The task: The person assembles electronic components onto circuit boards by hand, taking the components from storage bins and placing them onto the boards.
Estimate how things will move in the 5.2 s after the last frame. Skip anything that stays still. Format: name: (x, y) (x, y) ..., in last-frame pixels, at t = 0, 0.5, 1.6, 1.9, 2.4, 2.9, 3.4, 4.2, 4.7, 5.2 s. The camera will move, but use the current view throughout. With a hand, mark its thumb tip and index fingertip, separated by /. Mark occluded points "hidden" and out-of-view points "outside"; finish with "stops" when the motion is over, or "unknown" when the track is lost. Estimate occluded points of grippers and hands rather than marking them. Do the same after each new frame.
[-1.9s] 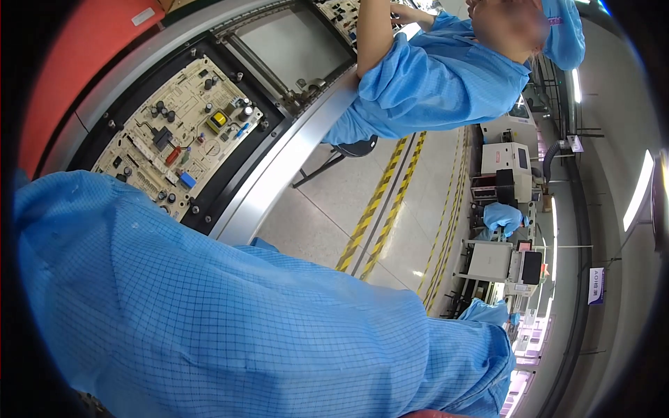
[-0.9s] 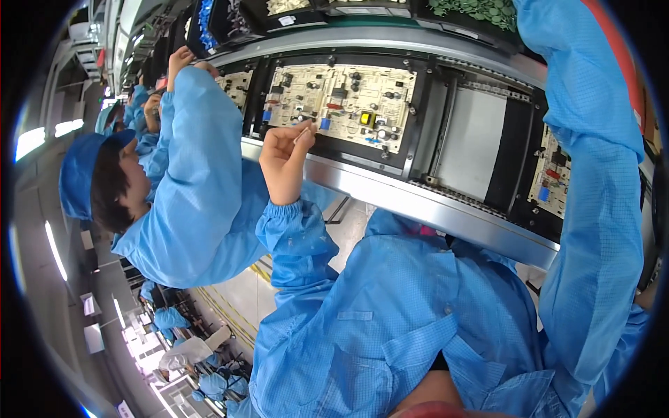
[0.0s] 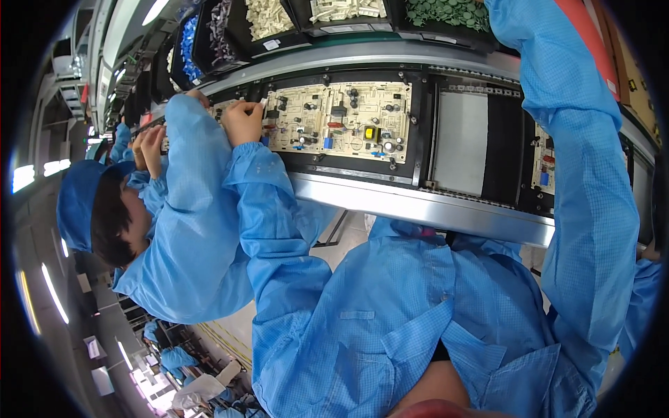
left hand: (259, 106)/(254, 106) (258, 109)/(253, 108) (263, 109)/(259, 107) (259, 108)/(255, 102) (244, 124)/(246, 120) (245, 123)/(253, 121) (246, 123)/(255, 122) (256, 115)/(261, 115) (288, 149)/(272, 140) (285, 152)/(275, 146)
right hand: outside outside outside outside (282, 83)/(285, 77) (287, 113)/(294, 106) stops

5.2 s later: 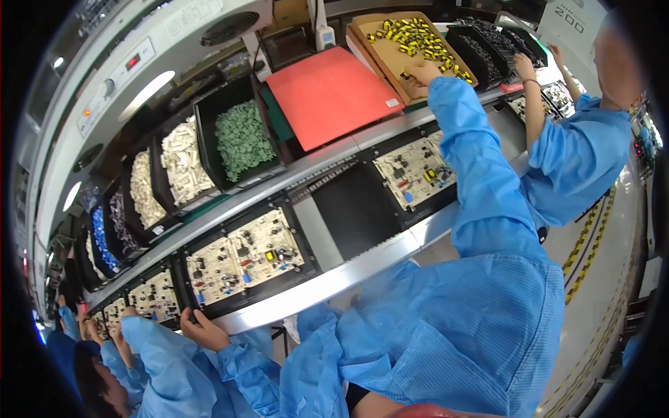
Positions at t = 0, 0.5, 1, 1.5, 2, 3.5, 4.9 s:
yellow and black transformer: (408, 75) (321, 105) (229, 233) (208, 275) (221, 279) stops
left hand: (194, 312)/(186, 310) (209, 313)/(200, 310) (207, 311)/(196, 307) (208, 314)/(196, 309) (206, 316)/(194, 311) (184, 193)/(185, 182) (200, 314)/(198, 316)
right hand: (404, 72)/(409, 77) (335, 102)/(309, 94) (236, 222)/(226, 221) (218, 268)/(208, 275) (226, 269)/(220, 274) (235, 139)/(230, 139) (170, 166)/(167, 161)

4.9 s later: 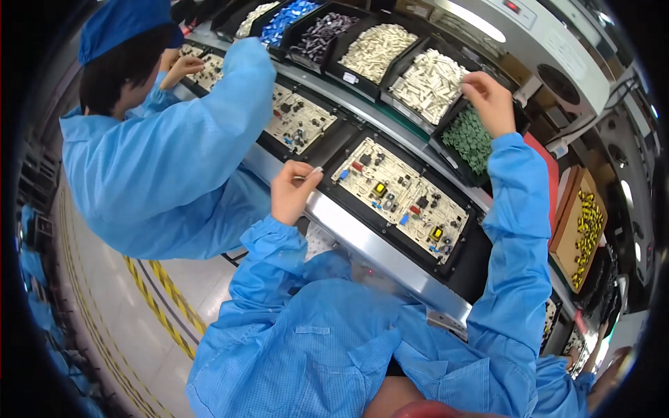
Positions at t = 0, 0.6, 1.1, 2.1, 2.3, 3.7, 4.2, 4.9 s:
white plastic connector: (315, 172) (324, 174) (315, 173) (309, 174) (308, 172) hidden (326, 101) hidden
left hand: (319, 177)/(313, 175) (327, 174)/(326, 167) (320, 173)/(319, 167) (317, 173)/(315, 166) (315, 168)/(312, 165) (342, 140)/(336, 126) (324, 100)/(321, 97) (301, 115)/(297, 111)
right hand: (463, 89)/(462, 83) (299, 107)/(296, 105) (270, 105)/(275, 96) (263, 111)/(269, 100) (266, 111)/(272, 101) (457, 315)/(460, 312) (477, 310)/(482, 302) (477, 315)/(480, 307)

